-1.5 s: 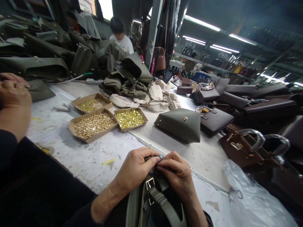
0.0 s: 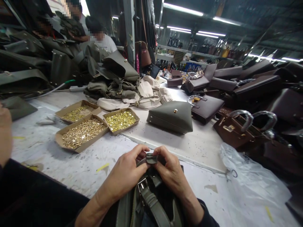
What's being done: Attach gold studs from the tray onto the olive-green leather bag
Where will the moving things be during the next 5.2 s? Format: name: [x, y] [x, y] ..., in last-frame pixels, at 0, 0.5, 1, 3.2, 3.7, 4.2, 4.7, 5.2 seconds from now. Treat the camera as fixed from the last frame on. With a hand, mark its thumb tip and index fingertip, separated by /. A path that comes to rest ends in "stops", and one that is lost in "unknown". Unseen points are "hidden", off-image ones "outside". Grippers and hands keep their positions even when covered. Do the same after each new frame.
olive-green leather bag with buckled strap: [149, 199] [146, 193] [145, 194] hidden hidden hidden [152, 197] [159, 193]
small gold stud: hidden hidden hidden hidden hidden [88, 116] [144, 146] [148, 164]
left hand: [147, 164]/[151, 154] [144, 157]/[151, 155] [142, 162]/[149, 156] unknown
right hand: [155, 161]/[154, 159] [159, 159]/[160, 150] [158, 165]/[149, 158] [85, 138]/[88, 138] [84, 135]/[84, 137] [75, 117]/[91, 118] [147, 143]/[149, 141] [151, 163]/[148, 165]

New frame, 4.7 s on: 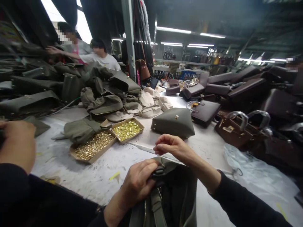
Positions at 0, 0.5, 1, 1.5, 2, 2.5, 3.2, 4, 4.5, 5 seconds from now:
olive-green leather bag with buckled strap: [166, 195] [171, 191] [168, 189] [167, 190] [166, 190] [165, 190] [167, 191] stops
small gold stud: [154, 149] [159, 166] hidden hidden hidden hidden hidden hidden [157, 168] [157, 168]
left hand: [153, 175]/[159, 169] [152, 177]/[157, 173] [151, 176]/[157, 172] [151, 177]/[156, 172] [150, 177]/[155, 173] [150, 178]/[156, 173] [149, 177]/[155, 172] [148, 178]/[156, 176] stops
right hand: [157, 146]/[158, 146] [162, 164]/[159, 167] [158, 164]/[156, 168] [158, 167]/[156, 170] [158, 167]/[155, 169] [157, 167]/[156, 171] [157, 168]/[155, 172] [158, 167]/[156, 172] [158, 169]/[155, 170] [158, 167]/[157, 168]

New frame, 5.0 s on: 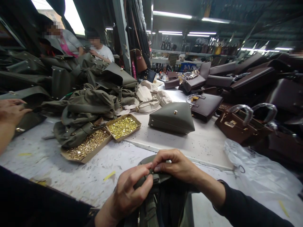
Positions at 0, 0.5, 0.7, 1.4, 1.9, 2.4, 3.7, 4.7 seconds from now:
olive-green leather bag with buckled strap: [162, 198] [159, 198] [157, 197] [154, 199] [156, 201] [155, 204] stops
small gold stud: [152, 172] [151, 174] [151, 175] [150, 179] [151, 178] [150, 176] hidden hidden
left hand: [144, 181]/[152, 182] [144, 183]/[148, 176] [145, 183]/[148, 177] [148, 189]/[152, 184] [148, 188]/[153, 184] [146, 187]/[152, 184] [145, 190]/[151, 187] [146, 190]/[151, 187]
right hand: [153, 170]/[152, 170] [154, 175]/[151, 176] [158, 175]/[152, 179] [160, 180]/[150, 184] [158, 176]/[153, 181] [150, 176]/[151, 174] [153, 179]/[151, 181] [153, 182]/[154, 181]

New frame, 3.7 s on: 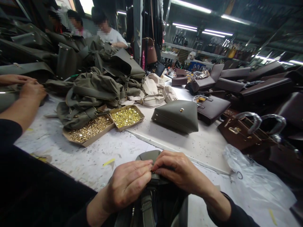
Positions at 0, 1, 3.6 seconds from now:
olive-green leather bag with buckled strap: [156, 197] [155, 197] [143, 192]
left hand: [146, 181]/[153, 179] [147, 181]/[153, 179] [150, 187]/[151, 181]
right hand: [155, 171]/[153, 173] [154, 174]/[155, 174] [153, 177]/[155, 184]

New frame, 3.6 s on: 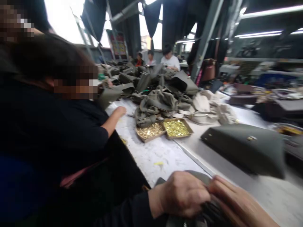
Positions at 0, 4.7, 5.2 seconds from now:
olive-green leather bag with gold clasp: [182, 83] [188, 81] [197, 57]
left hand: [207, 208]/[206, 203] [194, 83]/[192, 85] [202, 29]/[196, 35]

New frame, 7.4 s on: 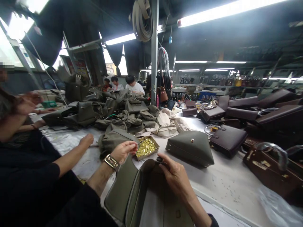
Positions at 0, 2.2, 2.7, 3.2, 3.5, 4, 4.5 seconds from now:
olive-green leather bag with gold clasp: [142, 195] [150, 204] [143, 210] [156, 206] [155, 210] [158, 214] [160, 211]
olive-green zippered inner pouch: hidden [148, 136] [163, 198] [159, 199] [158, 214] [165, 220] outside
left hand: [140, 145]/[141, 146] [153, 168]/[157, 162] [156, 162]/[160, 159] stops
right hand: [163, 165]/[158, 155] [159, 135]/[165, 132] [178, 217]/[177, 226] outside/[156, 222] outside [167, 174]/[167, 174] [164, 175]/[163, 177]

